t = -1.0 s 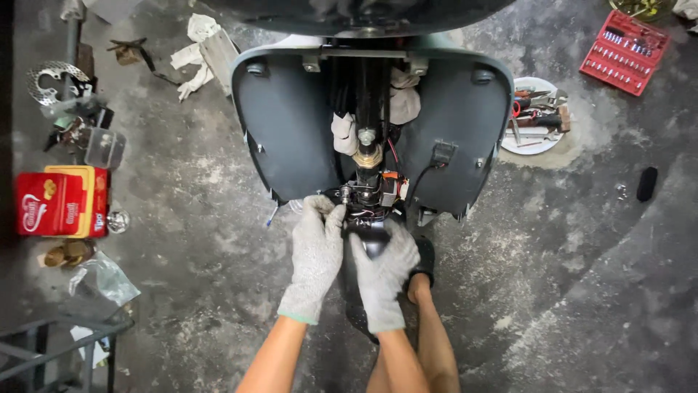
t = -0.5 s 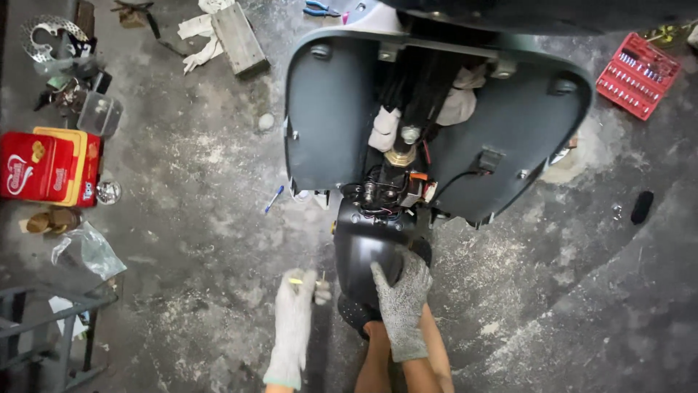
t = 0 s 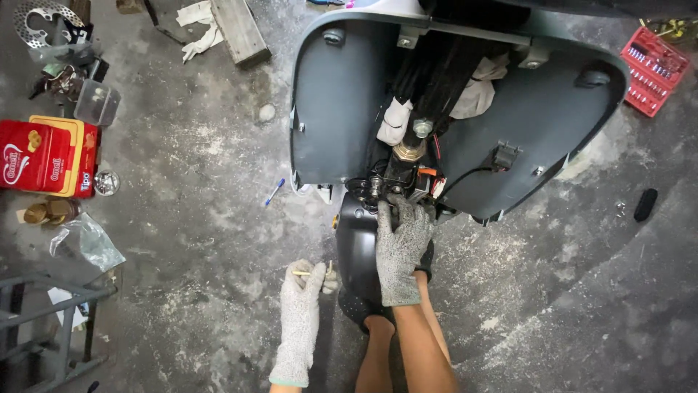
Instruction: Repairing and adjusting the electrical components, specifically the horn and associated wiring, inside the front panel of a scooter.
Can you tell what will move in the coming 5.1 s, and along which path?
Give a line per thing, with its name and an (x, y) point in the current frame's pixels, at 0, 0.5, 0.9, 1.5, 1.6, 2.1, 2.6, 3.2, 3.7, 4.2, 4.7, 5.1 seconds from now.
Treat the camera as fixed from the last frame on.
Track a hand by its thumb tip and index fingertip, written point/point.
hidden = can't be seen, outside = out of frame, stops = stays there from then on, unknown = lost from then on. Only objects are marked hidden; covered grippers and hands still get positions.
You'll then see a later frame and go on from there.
left hand: (320, 266)/(317, 270) (317, 243)/(332, 244) (346, 201)/(353, 196) (340, 198)/(348, 194) (337, 197)/(345, 193) (321, 276)/(328, 276) (353, 215)/(356, 213) (354, 206)/(356, 207) (347, 208)/(356, 207) (344, 189)/(355, 186) (321, 290)/(325, 285) (301, 270)/(303, 263)
right hand: (382, 206)/(395, 200) (391, 222)/(403, 208) (401, 312)/(408, 293) (423, 329)/(426, 312) (424, 326)/(428, 309) (393, 219)/(397, 220) (398, 220)/(394, 223) (376, 207)/(374, 210) (371, 213)/(380, 206) (362, 219)/(384, 204) (369, 236)/(388, 221) (346, 235)/(352, 223)

